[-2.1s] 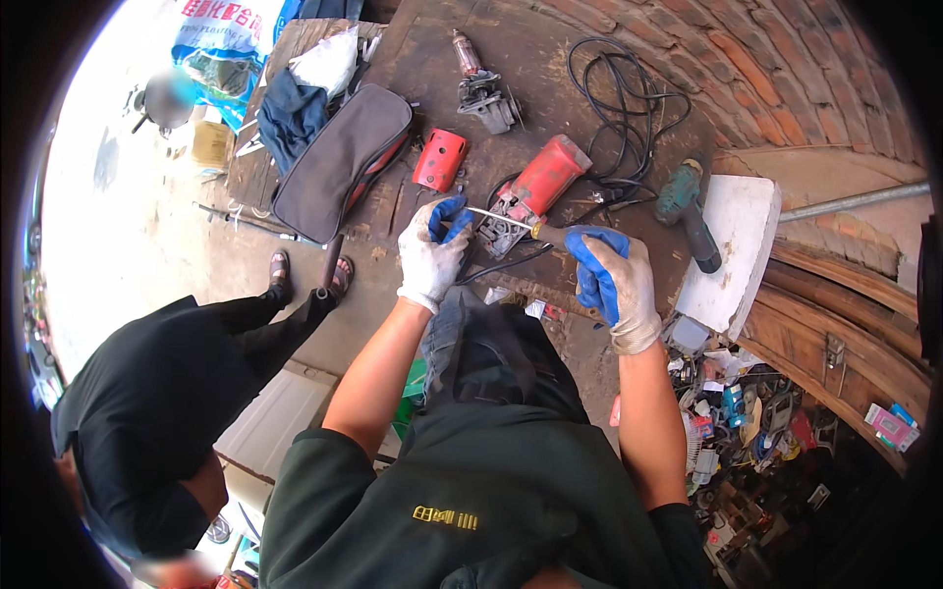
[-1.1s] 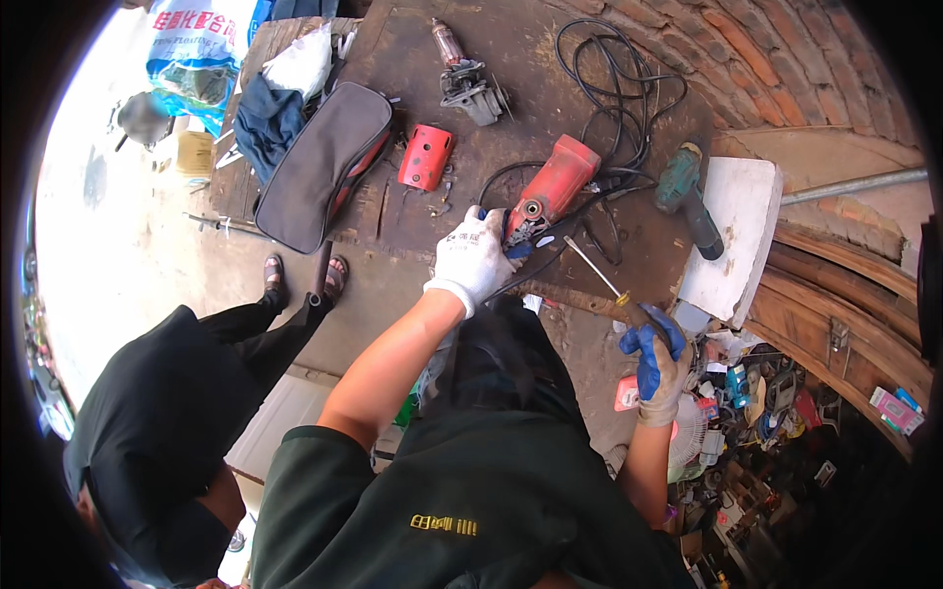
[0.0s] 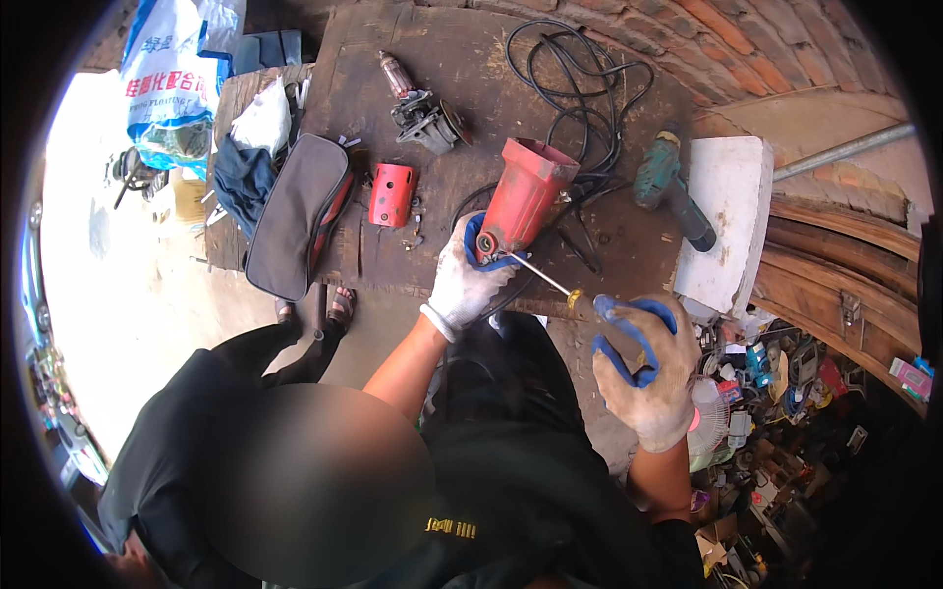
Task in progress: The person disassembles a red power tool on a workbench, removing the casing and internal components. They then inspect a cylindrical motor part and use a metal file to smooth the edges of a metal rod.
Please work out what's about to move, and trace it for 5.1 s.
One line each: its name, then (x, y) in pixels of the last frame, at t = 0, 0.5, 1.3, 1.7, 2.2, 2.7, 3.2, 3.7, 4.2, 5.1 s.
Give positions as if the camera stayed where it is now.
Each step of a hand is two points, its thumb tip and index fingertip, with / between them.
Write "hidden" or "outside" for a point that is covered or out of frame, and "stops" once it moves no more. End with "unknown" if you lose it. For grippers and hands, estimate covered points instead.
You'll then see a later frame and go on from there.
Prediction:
screwdriver with dark and yellow handle: (573, 297) (587, 336) (595, 429) (597, 421) (589, 406) (579, 415) (599, 413) (576, 388) (600, 362) (620, 310)
red grinder housing with power cord: (519, 203) (518, 208) (545, 353) (547, 340) (552, 328) (564, 331) (548, 342) (545, 312) (513, 208) (471, 252)
left hand: (511, 256)/(496, 223) (536, 287)/(520, 211) (555, 329)/(556, 263) (555, 317)/(547, 252) (551, 305)/(555, 247) (554, 323)/(558, 257) (557, 319)/(562, 258) (536, 311)/(531, 251) (465, 277)/(472, 233) (428, 231)/(424, 255)
right hand: (609, 347)/(622, 309) (612, 389)/(612, 385) (582, 442)/(614, 399) (581, 450)/(604, 405) (589, 446)/(596, 399) (571, 448)/(583, 410) (581, 440)/(594, 406) (592, 426)/(589, 392) (615, 404)/(614, 366) (627, 338)/(628, 311)

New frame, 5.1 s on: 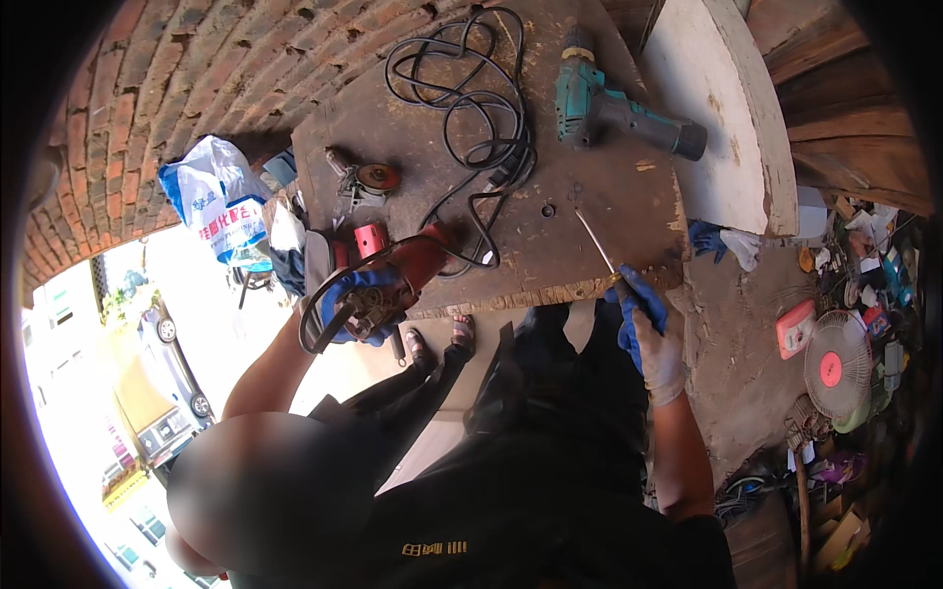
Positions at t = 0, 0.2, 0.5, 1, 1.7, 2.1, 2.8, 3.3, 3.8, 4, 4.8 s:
screwdriver with dark and yellow handle: (614, 274) (612, 261) (610, 252) (612, 203) (607, 202) (609, 203) (619, 214) (640, 246) (649, 211) (639, 199) (618, 204)
red grinder housing with power cord: (398, 275) (391, 274) (380, 273) (377, 278) (367, 104) (390, 119) (394, 129) stops
thick black rubber ring: hidden hidden hidden hidden (444, 212) (444, 212) (435, 214) (440, 273) (474, 276) (534, 257) (547, 236)
left hand: (382, 268)/(401, 283) (371, 271)/(398, 281) (355, 275)/(394, 287) (347, 304)/(390, 305) (407, 96)/(409, 118) (426, 134)/(403, 142) (441, 237)/(428, 210) (453, 295)/(438, 253) (482, 301)/(478, 258) (538, 272)/(534, 243) (552, 262)/(532, 220)
right hand: (631, 305)/(630, 272) (634, 294)/(633, 261) (633, 283)/(632, 250) (620, 247)/(620, 212) (614, 247)/(614, 210) (612, 248)/(614, 213) (640, 253)/(652, 208) (672, 262)/(694, 213) (671, 260)/(674, 224) (648, 245)/(647, 211) (558, 211)/(556, 187)

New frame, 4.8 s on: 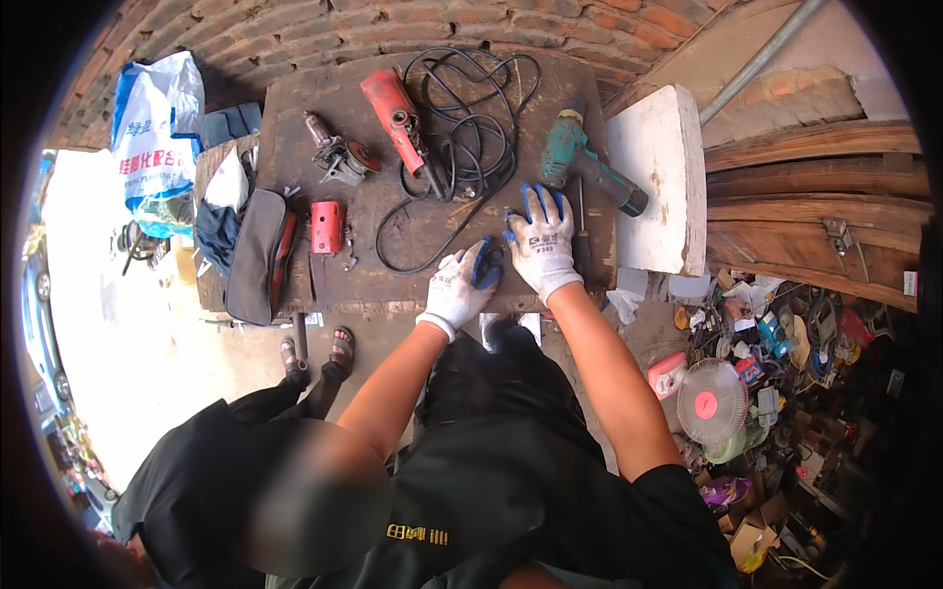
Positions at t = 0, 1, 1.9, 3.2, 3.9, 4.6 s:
small metal bearing: hidden hidden (541, 217) (467, 323) (480, 348) (479, 366)
left hand: (495, 279)/(483, 239) (491, 286)/(485, 252) (486, 281)/(482, 251) (465, 360)/(465, 316) (481, 389)/(472, 341) (493, 387)/(480, 365)
right hand: (510, 235)/(511, 215) (533, 267)/(550, 236) (550, 234)/(545, 226) (505, 339)/(482, 317) (520, 373)/(494, 348) (521, 380)/(492, 356)

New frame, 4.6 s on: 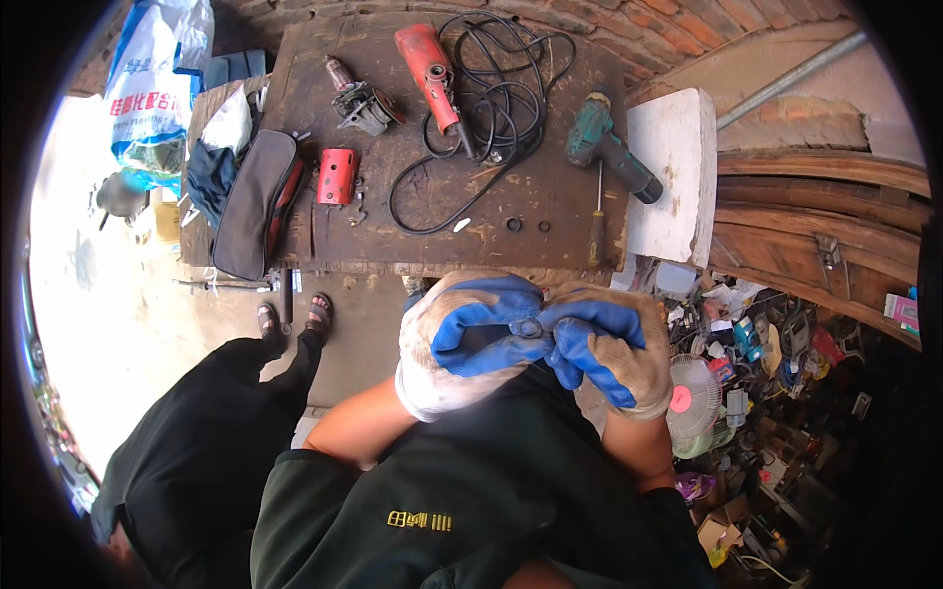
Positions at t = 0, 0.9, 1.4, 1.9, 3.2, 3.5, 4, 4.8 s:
motor rotor with fan: (340, 78) (340, 78) (340, 78) (340, 78) (332, 93) (306, 69) (439, 183) (508, 307)
left hand: (536, 353)/(534, 326) (544, 334)/(533, 300) (540, 345)/(537, 309) (538, 333)/(523, 301) (347, 75)/(331, 83) (315, 57)/(314, 72) (422, 205)/(455, 157) (489, 351)/(518, 283)
right hand: (579, 343)/(542, 319) (548, 326)/(561, 318) (594, 300)/(566, 284) (561, 311)/(551, 299) (592, 297)/(593, 284) (580, 304)/(580, 293) (567, 274)/(566, 240) (534, 324)/(538, 256)

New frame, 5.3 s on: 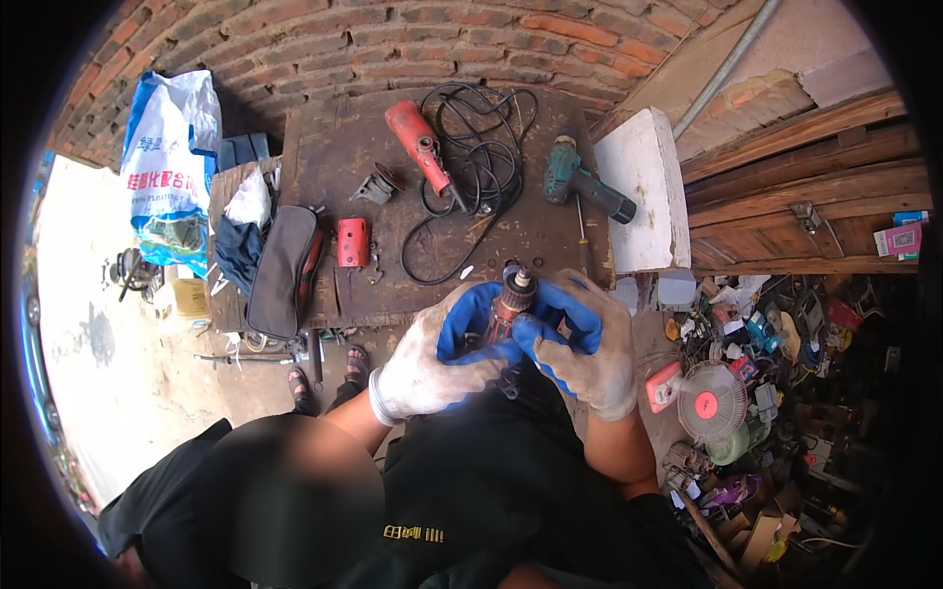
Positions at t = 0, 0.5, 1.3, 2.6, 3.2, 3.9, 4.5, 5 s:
motor rotor with fan: (505, 321) (481, 281) (486, 231) (508, 216) (515, 240) (484, 226) (500, 226) (530, 213)
left hand: (502, 361)/(508, 306) (480, 351)/(490, 288) (462, 329)/(487, 275) (485, 252)/(533, 236) (501, 258)/(535, 247) (522, 265)/(530, 249) (536, 264)/(533, 251) (536, 265)/(535, 248)
right hand: (532, 344)/(524, 290) (522, 355)/(519, 289) (512, 339)/(518, 276) (532, 366)/(567, 311) (539, 368)/(564, 332) (520, 376)/(548, 330) (525, 375)/(544, 319) (522, 370)/(543, 323)

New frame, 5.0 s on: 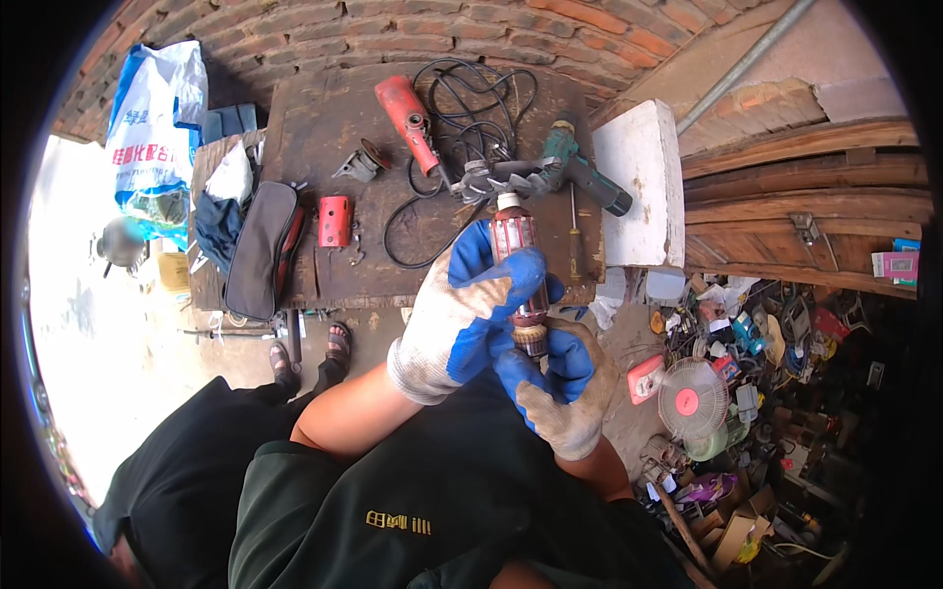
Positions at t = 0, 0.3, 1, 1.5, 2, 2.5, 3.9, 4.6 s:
motor rotor with fan: (520, 265) (520, 260) (530, 254) (546, 254) (549, 255) (555, 259) (546, 260) (538, 260)
left hand: (524, 263)/(525, 243) (517, 261)/(526, 234) (506, 236)/(538, 230) (506, 234)/(554, 223) (516, 241)/(561, 241) (521, 243)/(565, 251) (519, 245)/(540, 228) (533, 272)/(529, 237)
right hand: (503, 373)/(529, 324) (497, 367)/(522, 326) (532, 366)/(522, 320) (575, 344)/(515, 330) (585, 341)/(516, 344) (590, 335)/(516, 346) (610, 322)/(534, 356) (569, 350)/(537, 322)

